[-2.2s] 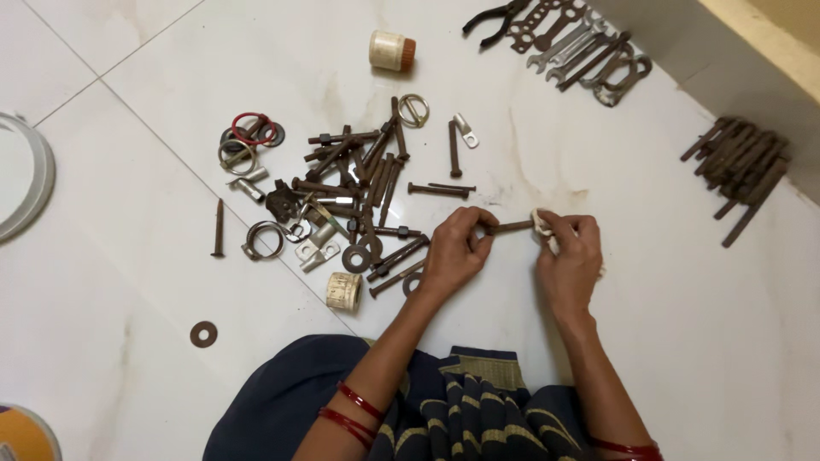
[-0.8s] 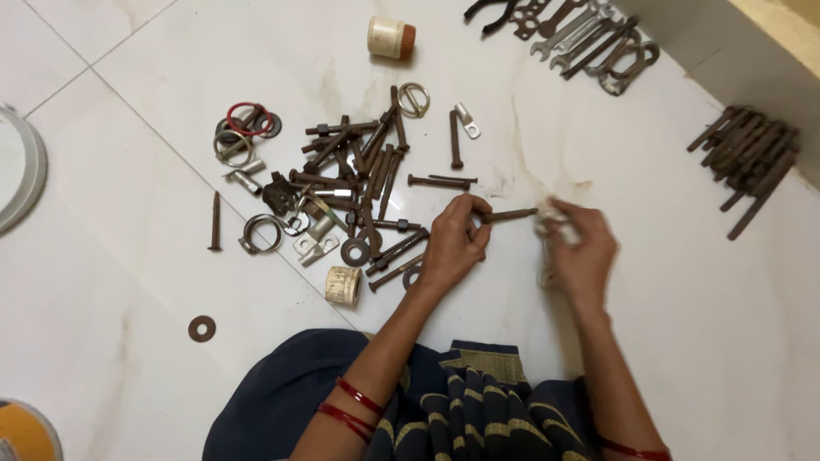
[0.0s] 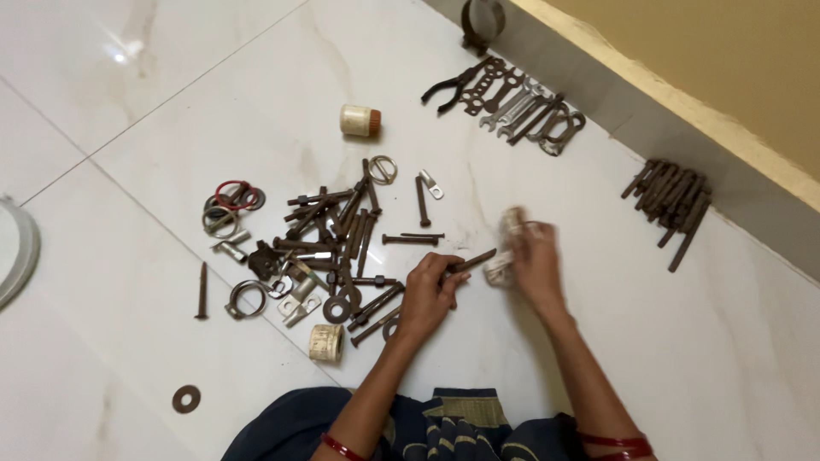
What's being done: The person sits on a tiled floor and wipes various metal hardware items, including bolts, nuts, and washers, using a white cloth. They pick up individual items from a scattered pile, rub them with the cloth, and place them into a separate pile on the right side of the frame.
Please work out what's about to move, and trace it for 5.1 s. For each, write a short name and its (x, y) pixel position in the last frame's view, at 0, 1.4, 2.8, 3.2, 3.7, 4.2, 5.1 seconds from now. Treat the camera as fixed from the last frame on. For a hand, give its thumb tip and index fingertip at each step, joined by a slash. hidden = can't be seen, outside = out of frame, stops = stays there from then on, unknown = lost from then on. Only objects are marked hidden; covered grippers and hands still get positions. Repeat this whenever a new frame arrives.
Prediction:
rusty bolt: (473, 262) (468, 266) (463, 266) (470, 262) (475, 269) (454, 276) (464, 274)
white cloth: (507, 248) (489, 262) (483, 272) (503, 271) (513, 274) (476, 280) (485, 276)
left hand: (465, 275)/(461, 262) (466, 272)/(461, 268) (464, 265)/(457, 276) (468, 278)/(456, 276) (464, 281)/(459, 273) (449, 282)/(453, 267) (460, 282)/(459, 269)
right hand: (516, 240)/(520, 212) (493, 280)/(483, 250) (488, 295)/(473, 253) (510, 294)/(496, 256) (527, 285)/(511, 252) (486, 304)/(459, 270) (492, 293)/(473, 261)

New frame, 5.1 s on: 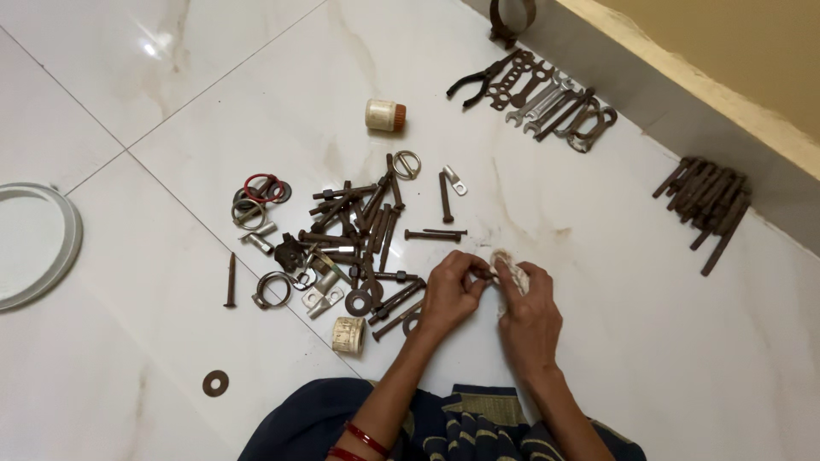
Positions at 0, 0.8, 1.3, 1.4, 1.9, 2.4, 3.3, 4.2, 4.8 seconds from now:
rusty bolt: (488, 273) (496, 271) (486, 268) (491, 272) (501, 271) (453, 241) (453, 264) (482, 275) (500, 283)
white cloth: (510, 275) (528, 272) (498, 276) (516, 274) (629, 299) (495, 241) (506, 261) (512, 294) (555, 287)
left hand: (483, 281)/(483, 267) (484, 280)/(483, 265) (478, 277)/(481, 265) (479, 278)/(484, 267) (483, 275)/(486, 259) (444, 249)/(448, 235) (461, 270)/(454, 260) (489, 292)/(496, 284) (489, 288)/(505, 279)
right hand: (517, 293)/(498, 260) (534, 296)/(514, 260) (510, 300)/(491, 262) (521, 298)/(502, 262) (636, 285)/(675, 273) (506, 257)/(506, 206) (525, 264)/(524, 221) (497, 290)/(507, 270) (554, 272)/(543, 268)

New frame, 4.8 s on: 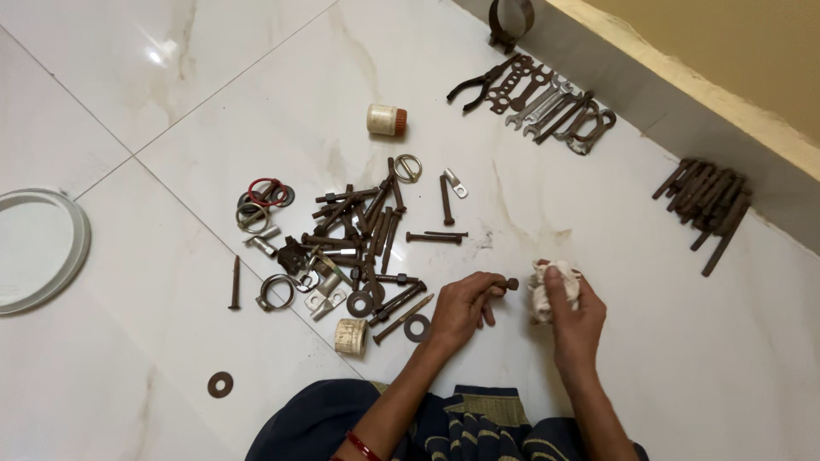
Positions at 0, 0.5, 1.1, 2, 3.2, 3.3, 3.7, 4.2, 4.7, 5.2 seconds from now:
rusty bolt: (500, 284) (491, 282) (491, 284) (492, 286) (496, 265) (495, 267) (491, 274) (488, 279) (486, 284) (488, 266)
white cloth: (553, 288) (513, 281) (497, 292) (510, 287) (538, 281) (491, 293) (514, 286) (499, 284) (511, 290) (486, 293)
left hand: (489, 289)/(504, 281) (481, 292)/(498, 278) (482, 290)/(497, 281) (490, 289)/(499, 276) (473, 253)/(476, 255) (477, 255)/(479, 260) (489, 262)/(491, 259) (492, 260)/(481, 265) (491, 260)/(487, 263) (486, 250)/(476, 267)
right hand: (552, 273)/(542, 270) (508, 264)/(510, 277) (490, 293)/(507, 273) (496, 281)/(511, 275) (520, 278)/(537, 248) (493, 296)/(495, 264) (501, 272)/(504, 270) (503, 286)/(506, 265) (494, 285)/(493, 272) (492, 295)/(493, 266)

